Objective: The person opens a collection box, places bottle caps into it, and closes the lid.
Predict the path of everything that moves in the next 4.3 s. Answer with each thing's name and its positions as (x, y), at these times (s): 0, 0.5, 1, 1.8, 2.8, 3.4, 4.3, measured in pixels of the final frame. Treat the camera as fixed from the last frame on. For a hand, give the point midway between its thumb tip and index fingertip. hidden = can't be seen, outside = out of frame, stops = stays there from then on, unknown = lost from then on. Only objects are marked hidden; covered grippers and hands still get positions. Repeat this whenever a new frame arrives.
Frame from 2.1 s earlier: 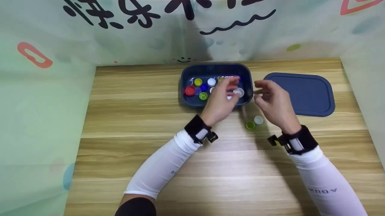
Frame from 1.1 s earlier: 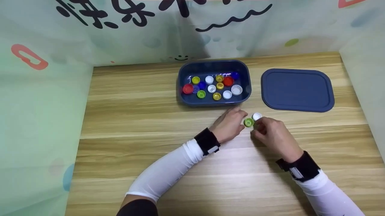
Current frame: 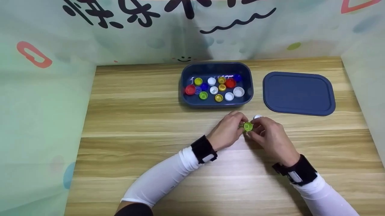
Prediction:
green bottle cap: (248, 127) (235, 114) (207, 96) (191, 99) stops
white bottle cap: (257, 118) (257, 118) (257, 118) (257, 118) (257, 118) (258, 120) (245, 109)
left hand: (245, 121) (229, 110) (203, 92) (188, 84) (252, 111) (254, 115) (241, 102)
right hand: (249, 124) (237, 111) (210, 93) (217, 86) (262, 114) (258, 117) (247, 106)

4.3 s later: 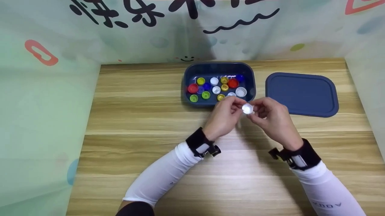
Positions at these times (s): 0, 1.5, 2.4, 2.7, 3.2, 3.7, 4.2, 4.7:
white bottle cap: (247, 109) (213, 100) stops
dark blue box lid: (302, 95) (302, 95) (302, 95) (302, 95) (302, 95) (301, 96) (296, 115) (271, 133)
left hand: (244, 102) (209, 82) (180, 95) (172, 99) (168, 104) unknown
right hand: (249, 106) (236, 88) (302, 89) (326, 87) (342, 92) (337, 96) (331, 111) (305, 127)

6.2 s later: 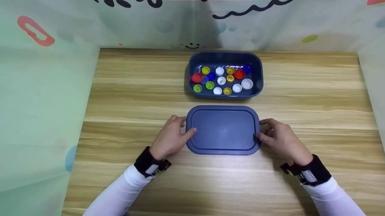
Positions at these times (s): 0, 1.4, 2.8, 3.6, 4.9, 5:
dark blue box lid: (223, 130) (223, 127) (227, 91) (227, 70) (226, 73) (226, 73)
left hand: (190, 120) (187, 117) (183, 83) (191, 61) stops
right hand: (257, 125) (259, 126) (269, 88) (262, 66) (258, 69) (259, 69)

